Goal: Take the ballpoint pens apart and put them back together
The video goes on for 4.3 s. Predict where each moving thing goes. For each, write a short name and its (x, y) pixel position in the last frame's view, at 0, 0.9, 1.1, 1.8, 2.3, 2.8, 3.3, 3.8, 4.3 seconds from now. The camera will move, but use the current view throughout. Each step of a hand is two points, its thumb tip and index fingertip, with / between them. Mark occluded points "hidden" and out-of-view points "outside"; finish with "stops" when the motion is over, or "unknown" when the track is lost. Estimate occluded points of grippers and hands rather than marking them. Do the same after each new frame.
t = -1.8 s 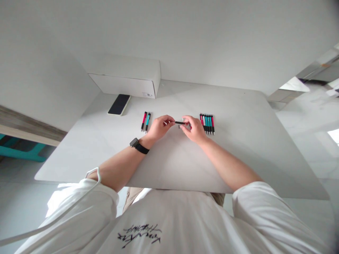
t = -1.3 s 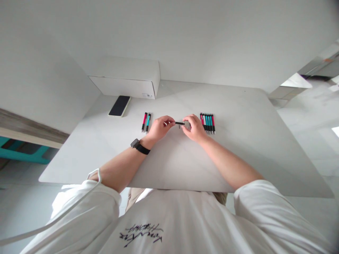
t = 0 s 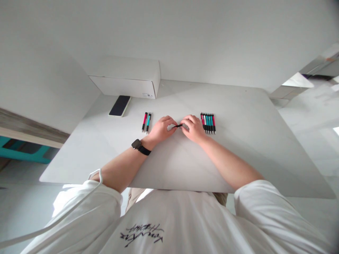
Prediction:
black pen grip section: (178, 126) (176, 123) (177, 123) (174, 119) (172, 116) (174, 120) (175, 121) (177, 123) (177, 124)
thin white ink refill: hidden (184, 126) (184, 126) (184, 126) (179, 123) (193, 114) (188, 118) (185, 122) (184, 124)
left hand: (176, 128)/(178, 125) (174, 125)/(175, 124) (175, 126)/(176, 125) (172, 122)/(174, 121) (170, 120)/(171, 117) (172, 122)/(172, 120) (172, 124)/(173, 122) (173, 125)/(175, 123) (174, 125)/(175, 124)
right hand: (183, 127)/(181, 124) (185, 120)/(186, 121) (184, 121)/(185, 122) (187, 119)/(186, 119) (185, 119)/(183, 120) (196, 114)/(198, 110) (193, 117)/(195, 112) (187, 122)/(188, 117) (185, 123)/(185, 118)

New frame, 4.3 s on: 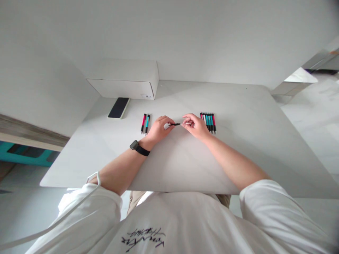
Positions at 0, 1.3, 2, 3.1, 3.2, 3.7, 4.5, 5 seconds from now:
red pen barrel: hidden (175, 123) (174, 116) (179, 119) (179, 119) (186, 115) (191, 116) (188, 118)
black pen grip section: (176, 124) (172, 128) (172, 128) (172, 128) (172, 128) (171, 128) (168, 119) (170, 120)
thin white ink refill: (182, 124) (178, 129) (178, 129) (178, 129) (178, 129) (178, 129) (176, 117) (177, 119)
left hand: (173, 126)/(174, 125) (173, 125)/(175, 124) (171, 122)/(172, 120) (174, 125)/(175, 123) (175, 125)/(175, 124) (172, 128)/(174, 122) (168, 121)/(170, 119) (170, 122)/(171, 121)
right hand: (184, 124)/(184, 118) (185, 122)/(180, 119) (189, 123)/(187, 123) (186, 121)/(187, 116) (185, 122)/(186, 116) (190, 116)/(191, 115) (191, 118)/(187, 116) (189, 120)/(185, 119)

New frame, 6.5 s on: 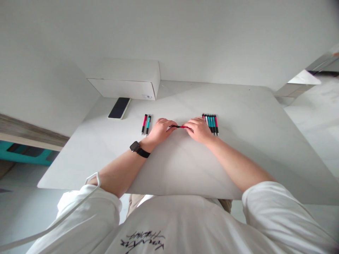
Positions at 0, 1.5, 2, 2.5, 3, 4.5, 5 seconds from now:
red pen barrel: (185, 127) (187, 126) (185, 126) (185, 127) (187, 127) (185, 119) (184, 118)
left hand: (176, 128)/(178, 127) (175, 127)/(174, 125) (175, 128)/(175, 126) (175, 128)/(175, 128) (175, 127)/(174, 126) (171, 123)/(171, 122) (171, 122)/(171, 122)
right hand: (185, 129)/(183, 128) (186, 127)/(183, 126) (186, 127)/(183, 127) (185, 128)/(183, 128) (186, 129)/(183, 127) (196, 114)/(193, 117) (192, 118)/(192, 115)

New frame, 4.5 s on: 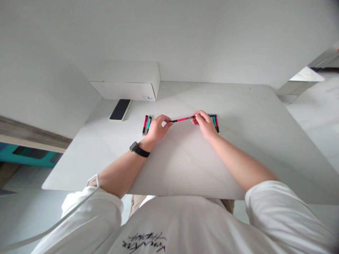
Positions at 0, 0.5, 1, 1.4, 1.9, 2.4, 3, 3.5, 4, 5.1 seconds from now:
red pen barrel: (185, 119) (184, 118) (185, 118) (185, 119) (185, 119) (185, 120) (185, 122) (194, 117) (193, 118) (214, 104)
black pen grip section: (174, 121) (174, 121) (174, 120) (175, 121) (175, 121) (176, 122) (179, 128) (191, 129) (191, 131) (210, 117)
left hand: (172, 123)/(171, 122) (171, 122)/(171, 122) (173, 123)/(172, 121) (173, 123)/(173, 122) (172, 122)/(173, 124) (172, 123)/(173, 124) (178, 131)/(176, 130) (178, 128)/(178, 129) stops
right hand: (196, 114)/(193, 117) (192, 118)/(192, 115) (192, 118)/(192, 119) (192, 118)/(192, 119) (192, 118)/(192, 119) (192, 118)/(191, 118) (191, 117)/(191, 116) (195, 115)/(197, 108) (194, 116)/(195, 110) (215, 100)/(216, 96)

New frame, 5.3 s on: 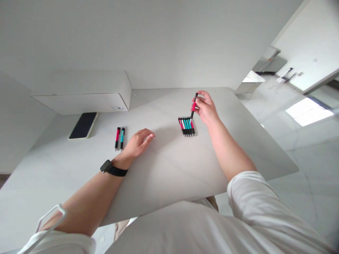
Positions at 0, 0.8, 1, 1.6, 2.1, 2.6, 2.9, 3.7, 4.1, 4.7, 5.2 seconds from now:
red pen barrel: (195, 102) (194, 123) stops
black pen grip section: (192, 115) (198, 131) (196, 131) stops
teal pen barrel: (122, 135) (122, 135) (122, 135) (126, 133) (129, 131) (160, 136) (161, 130) (160, 131) (159, 131) (161, 133) (162, 133)
black pen grip with refill: (121, 146) (121, 146) (121, 146) hidden hidden (150, 140) (149, 133) (150, 133) (150, 133) stops
left hand: (153, 136)/(156, 138) (154, 137)/(156, 138) (151, 135)/(153, 129) (126, 134)/(123, 126) (127, 136)/(129, 128) (154, 140)/(156, 130) (153, 136)/(152, 132) (153, 134)/(153, 132) (151, 133)/(154, 133) (154, 135)/(155, 134) (154, 135)/(155, 134)
right hand: (194, 97)/(197, 92) (193, 122)/(192, 118) (192, 121)/(193, 118) (177, 122)/(175, 121) (168, 132)/(166, 133) (165, 136)/(163, 136) (166, 131)/(166, 131) (165, 130)/(166, 133) (164, 130)/(164, 132) (164, 134)/(162, 134) (164, 135)/(163, 133)

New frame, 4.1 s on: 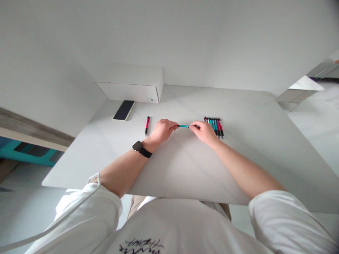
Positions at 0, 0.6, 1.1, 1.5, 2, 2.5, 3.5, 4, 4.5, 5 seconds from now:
teal pen barrel: (186, 126) (187, 128) (188, 129) (188, 128) (187, 129) (187, 129) (194, 124) (201, 118) (196, 127) (192, 129)
right hand: (190, 127)/(189, 128) (189, 130)/(188, 129) (189, 131)/(188, 129) (189, 130)/(188, 128) (189, 129)/(188, 130) (189, 129)/(189, 131) (195, 127)/(193, 120) (201, 119)/(202, 115) (195, 127)/(195, 123) (193, 128)/(191, 124)

